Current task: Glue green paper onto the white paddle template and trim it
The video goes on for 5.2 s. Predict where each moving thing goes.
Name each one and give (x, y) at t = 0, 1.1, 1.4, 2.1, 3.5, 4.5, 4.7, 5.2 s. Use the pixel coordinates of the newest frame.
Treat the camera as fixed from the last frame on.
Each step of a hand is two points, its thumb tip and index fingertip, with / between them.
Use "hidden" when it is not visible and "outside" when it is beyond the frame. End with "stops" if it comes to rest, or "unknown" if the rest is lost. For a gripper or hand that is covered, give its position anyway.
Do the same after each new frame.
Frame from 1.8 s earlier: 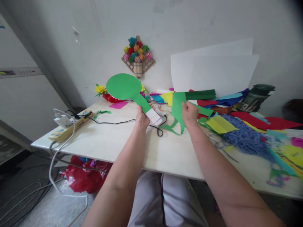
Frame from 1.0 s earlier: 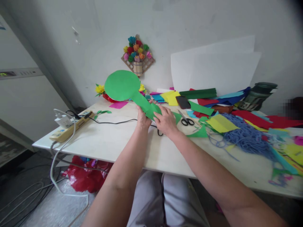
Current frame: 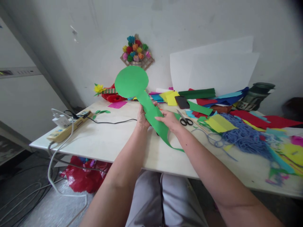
green-covered round paddle template: (134, 87) (139, 88) (140, 87) (139, 85) (134, 88) (143, 86) (144, 86) (145, 81)
left hand: (141, 103)/(154, 102) (155, 107)/(156, 108) (155, 107)/(156, 108) (156, 109)/(157, 109) (154, 108)/(153, 107) (157, 111)/(157, 109) stops
right hand: (155, 118)/(156, 115) (162, 112)/(160, 115) (162, 113)/(161, 116) (162, 114)/(163, 118) (160, 118)/(161, 118) stops

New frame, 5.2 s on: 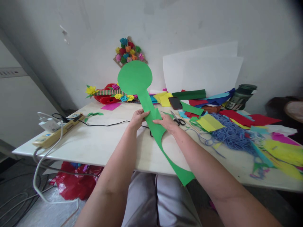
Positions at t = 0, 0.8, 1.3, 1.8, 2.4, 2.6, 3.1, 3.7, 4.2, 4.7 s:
green-covered round paddle template: (137, 83) (137, 84) (134, 84) (134, 85) (133, 98) (133, 95) (132, 87) (126, 83) (125, 83) (122, 87)
green paper offcut with curved cutout: (158, 131) (158, 131) (157, 130) (156, 130) (146, 128) (144, 129) (139, 131) (138, 131) (135, 130) (151, 127)
white hot glue gun: hidden hidden hidden hidden (153, 115) (153, 115) (152, 113) (149, 112) (164, 105) (171, 104)
left hand: (150, 112)/(151, 111) (150, 111)/(150, 114) (149, 111)/(148, 113) (149, 111)/(148, 112) (139, 109)/(140, 106) unknown
right hand: (152, 121)/(153, 120) (152, 121)/(153, 120) (152, 120)/(153, 120) (154, 116)/(153, 119) (156, 124)/(155, 121) (154, 127)/(153, 123) (159, 117)/(159, 114) (154, 115)/(153, 109) (161, 109)/(167, 103) (162, 109)/(164, 108)

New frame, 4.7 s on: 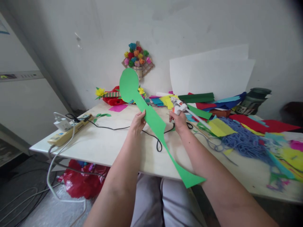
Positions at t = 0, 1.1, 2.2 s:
green-covered round paddle template: (131, 90) (129, 85) (125, 94)
green paper offcut with curved cutout: (159, 130) (160, 130) (150, 129)
white hot glue gun: (179, 107) (168, 109) (161, 109)
right hand: (170, 111)/(172, 111) (160, 116)/(160, 110) (154, 117)/(152, 117)

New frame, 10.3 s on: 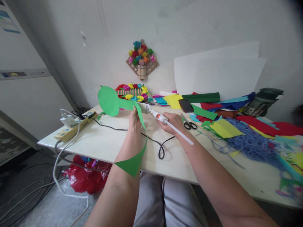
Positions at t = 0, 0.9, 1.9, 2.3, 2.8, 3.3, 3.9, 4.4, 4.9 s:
green-covered round paddle template: (113, 102) (113, 102) (117, 98) (123, 96) (134, 93) (139, 89) (143, 90) (144, 89) (146, 89)
green paper offcut with curved cutout: (143, 123) (143, 123) (146, 124) (147, 126) (158, 127) (162, 130) (164, 132) stops
white hot glue gun: (159, 117) (160, 117) (169, 110) (170, 112) (169, 118) hidden hidden hidden hidden
left hand: (136, 106)/(136, 106) (136, 105)/(138, 105) (139, 107)/(139, 107) (142, 107)/(142, 107) (148, 108)/(149, 108) (154, 110)/(154, 110) (155, 112)/(155, 112) stops
right hand: (158, 121)/(163, 119) (159, 120)/(164, 119) (165, 112)/(170, 111) (173, 116)/(175, 111) (169, 119)/(172, 116) (161, 112)/(161, 119) (160, 116)/(168, 121) unknown

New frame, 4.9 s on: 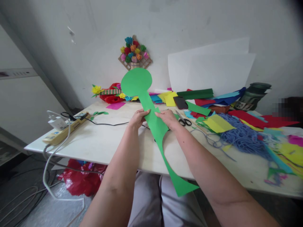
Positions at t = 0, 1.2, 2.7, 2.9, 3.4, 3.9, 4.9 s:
green-covered round paddle template: (138, 87) (146, 86) (148, 89) (148, 89) (147, 86) (147, 88) (145, 88)
left hand: (151, 111)/(151, 111) (154, 113)/(155, 114) (153, 111)/(156, 112) (156, 118)/(157, 114) (157, 118)/(158, 113) (157, 116)/(157, 113) (154, 110)/(155, 113)
right hand: (154, 113)/(164, 118) (156, 114)/(164, 118) (157, 113)/(165, 118) (157, 113)/(165, 118) (158, 113)/(166, 118) (157, 113)/(160, 117) (154, 119)/(155, 116)

